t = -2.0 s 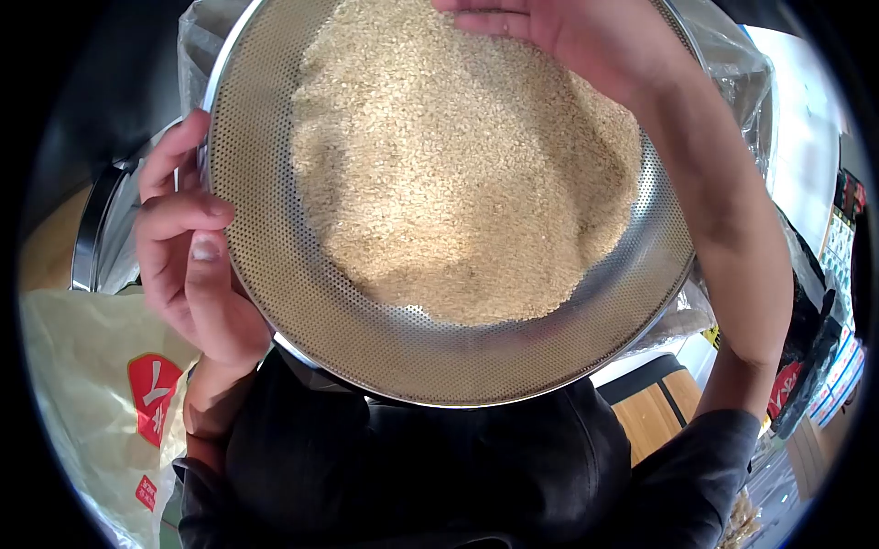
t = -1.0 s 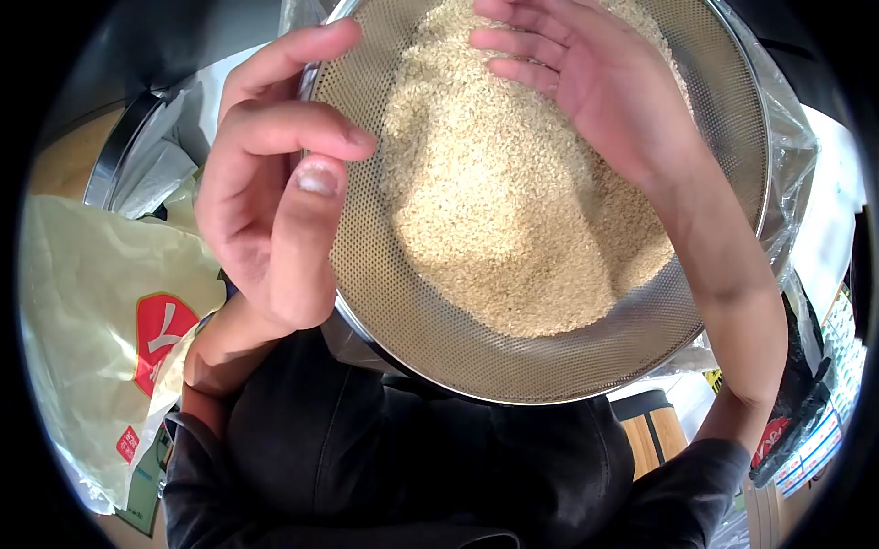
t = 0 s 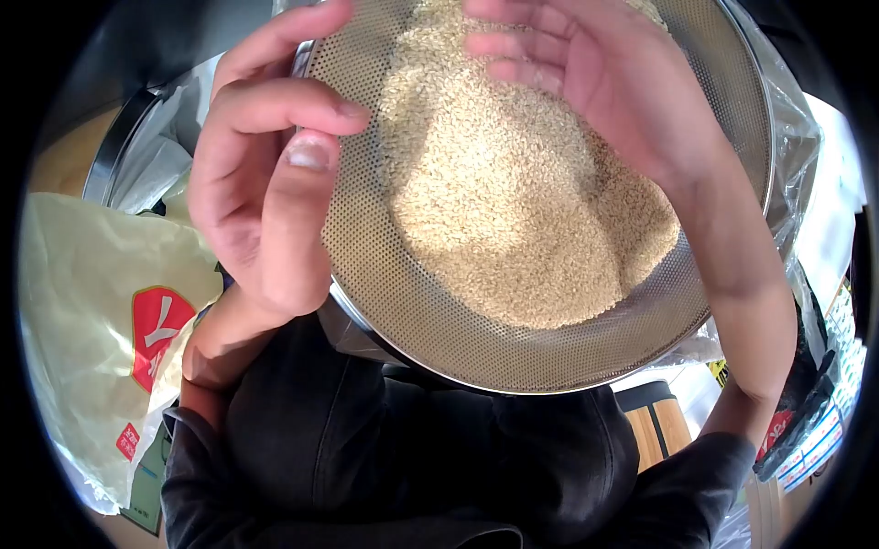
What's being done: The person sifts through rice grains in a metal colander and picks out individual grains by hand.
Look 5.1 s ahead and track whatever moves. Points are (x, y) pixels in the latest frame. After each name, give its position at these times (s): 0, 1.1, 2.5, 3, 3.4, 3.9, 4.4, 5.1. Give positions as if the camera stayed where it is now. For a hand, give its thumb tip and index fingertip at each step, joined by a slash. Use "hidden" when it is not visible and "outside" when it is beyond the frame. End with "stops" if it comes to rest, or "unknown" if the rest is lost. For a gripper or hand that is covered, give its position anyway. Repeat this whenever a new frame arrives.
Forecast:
perforated metal colander: (536, 155) (522, 157) (584, 141) (596, 138) (582, 131) stops
pile of rice grains: (529, 158) (524, 160) (553, 133) stops
left hand: (281, 138)/(316, 123) (264, 148)/(305, 120) (280, 148)/(311, 133) (290, 140)/(317, 135) (285, 148)/(312, 133) (292, 147)/(320, 135) stops
right hand: outside (553, 155)/(551, 142) (799, 160)/(796, 156) (801, 179)/(796, 166) (691, 60)/(680, 37) (658, 56)/(662, 41) (654, 62)/(656, 46) (653, 63)/(658, 52)

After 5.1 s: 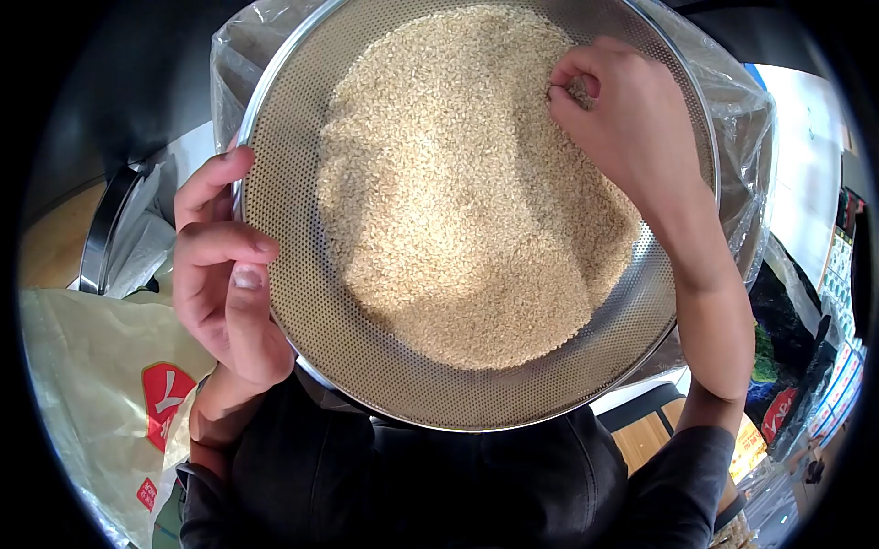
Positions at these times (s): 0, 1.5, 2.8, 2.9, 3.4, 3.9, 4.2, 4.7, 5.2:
perforated metal colander: (479, 192) (504, 186) (477, 202) (474, 205) (464, 218) (465, 219) (477, 207) (504, 193) (486, 203)
pile of rice grains: (478, 187) (491, 182) (474, 193) (473, 195) (470, 205) (469, 206) (480, 194) stops
left hand: (240, 259)/(259, 245) (241, 258)/(256, 249) (241, 256)/(262, 240) (238, 257)/(257, 243) (238, 257)/(255, 231) (235, 258)/(254, 230) (242, 260)/(260, 245) (228, 252)/(240, 240) (236, 253)/(253, 242)
right hand: (565, 93)/(569, 79) (587, 48)/(548, 23) (511, 194)/(510, 183) (506, 198)/(505, 182) (500, 196)/(498, 182) (504, 195)/(502, 192) (624, 159)/(620, 138) (755, 151)/(752, 154) (567, 81)/(536, 68)

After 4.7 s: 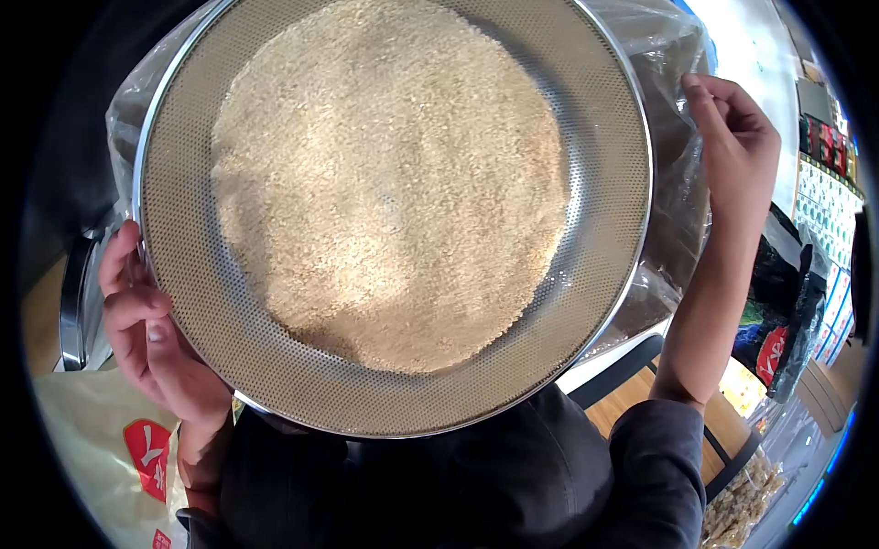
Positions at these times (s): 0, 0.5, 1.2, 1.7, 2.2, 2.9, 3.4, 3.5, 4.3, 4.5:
perforated metal colander: (393, 189) (357, 209) (313, 227) (301, 237) (279, 254) (282, 253) (274, 261) (274, 261) (285, 257) (283, 258)
pile of rice grains: (390, 184) (390, 184) (391, 227) (381, 203) (377, 238) (370, 194) (378, 221) (379, 220) (383, 229) (388, 234)
right hand: (687, 79)/(685, 83) (422, 52)/(392, 50) (318, 223)/(299, 214) (326, 141)/(308, 147) (265, 193)/(253, 208) (386, 283)/(378, 271) (312, 218)/(310, 205) (315, 216)/(307, 198) (306, 220)/(310, 227) (365, 255)/(357, 255)

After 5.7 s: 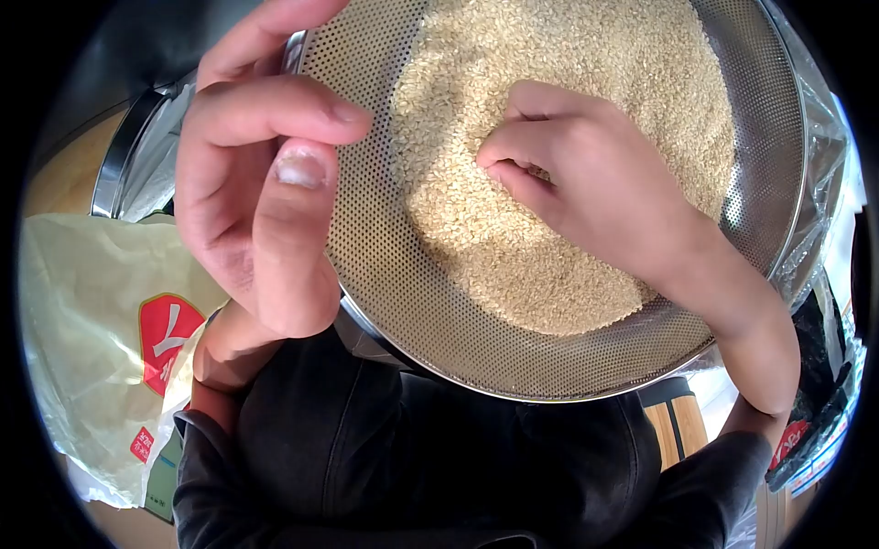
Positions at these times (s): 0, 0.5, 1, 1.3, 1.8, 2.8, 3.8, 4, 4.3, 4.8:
perforated metal colander: (554, 154) (548, 151) (545, 148) (549, 150) (535, 147) (546, 150) (568, 133) (563, 133) (558, 134) (555, 141)
pile of rice grains: (543, 172) (542, 169) (541, 166) (542, 167) (562, 141) (555, 159) (574, 168) (568, 150) stops
left hand: (258, 156)/(298, 128) (261, 157)/(305, 130) (263, 150)/(304, 131) (264, 154)/(301, 124) (267, 151)/(302, 125) (261, 160)/(299, 127) (295, 152)/(333, 138) (293, 156)/(336, 138) (293, 157)/(340, 136) (274, 163)/(314, 136)
right hand: (502, 164)/(506, 159) (505, 158)/(508, 153) (511, 149)/(517, 148) (469, 23)/(429, 22) (561, 298)/(509, 260) (563, 35)/(531, 25) (523, 116)/(486, 116) (563, 68)/(528, 60) (548, 86)/(527, 73) (548, 81)/(546, 72)

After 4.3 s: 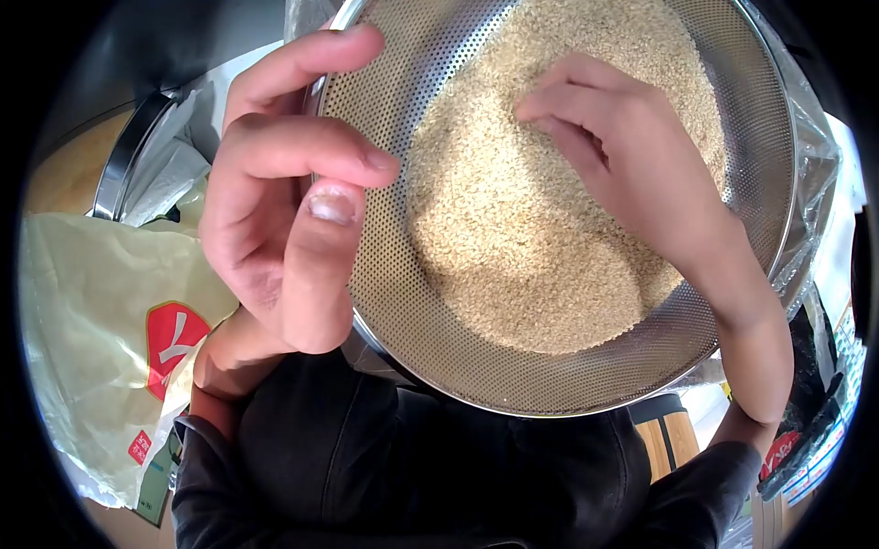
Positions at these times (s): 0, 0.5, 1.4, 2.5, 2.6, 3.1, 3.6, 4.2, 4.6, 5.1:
perforated metal colander: (556, 176) (555, 179) (550, 179) (579, 165) (581, 162) (579, 160) (579, 160) (572, 159) stops
pile of rice grains: (560, 178) (558, 181) (554, 184) (616, 167) (616, 167) (616, 167) (603, 161) (581, 161) (576, 162) (571, 165)
left hand: (318, 186)/(362, 169) (297, 189)/(337, 167) (290, 186)/(329, 163) (297, 180)/(324, 167) (300, 181)/(330, 172) (304, 181)/(330, 170) (307, 179)/(333, 173) (304, 185)/(329, 174) stops
right hand: (547, 119)/(529, 106) (548, 114)/(546, 105) (541, 119)/(535, 107) (831, 190)/(824, 178) (828, 191)/(821, 187) (794, 169)/(788, 145) (701, 103)/(693, 87) (685, 114)/(685, 100) (682, 112)/(682, 103) (676, 108)/(675, 97)

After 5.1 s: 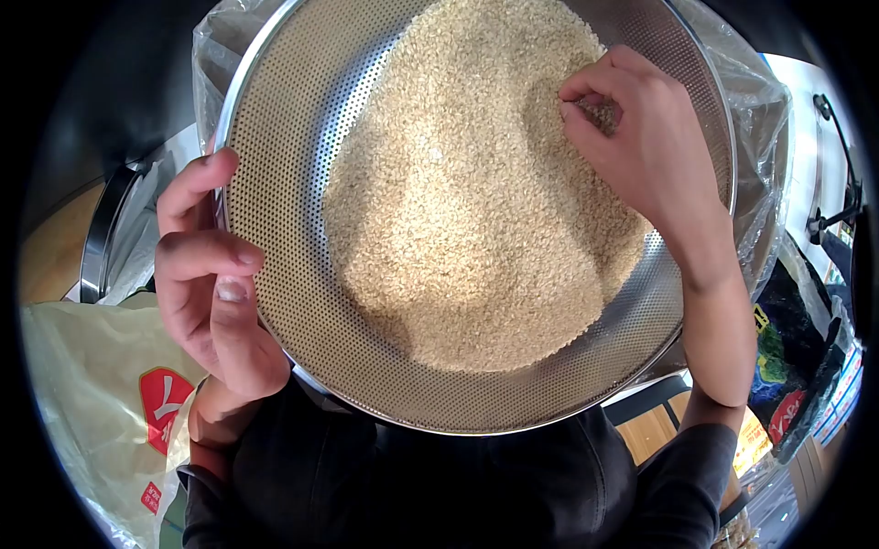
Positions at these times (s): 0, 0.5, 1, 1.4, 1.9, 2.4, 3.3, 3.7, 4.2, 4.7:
pile of rice grains: (485, 189) (492, 185) (492, 185) (502, 190) (492, 177) (509, 189) (505, 207) (504, 208) (504, 206) (512, 192)
left hand: (219, 271)/(236, 257) (227, 270)/(245, 256) (291, 271)/(274, 238) (594, 53)/(593, 50) (586, 238)/(580, 229) (648, 115)/(657, 116) (483, 219)/(512, 165) (471, 214)/(488, 164) (467, 208)/(482, 161) (475, 212)/(508, 156)
right hand: (580, 104)/(578, 92) (687, 103)/(687, 96) (742, 121)/(727, 119) (739, 135)/(728, 136) (739, 135)/(728, 134) (735, 139)/(729, 136) (556, 151)/(559, 140) (524, 156)/(496, 111) (537, 147)/(540, 138) (630, 157)/(623, 161)

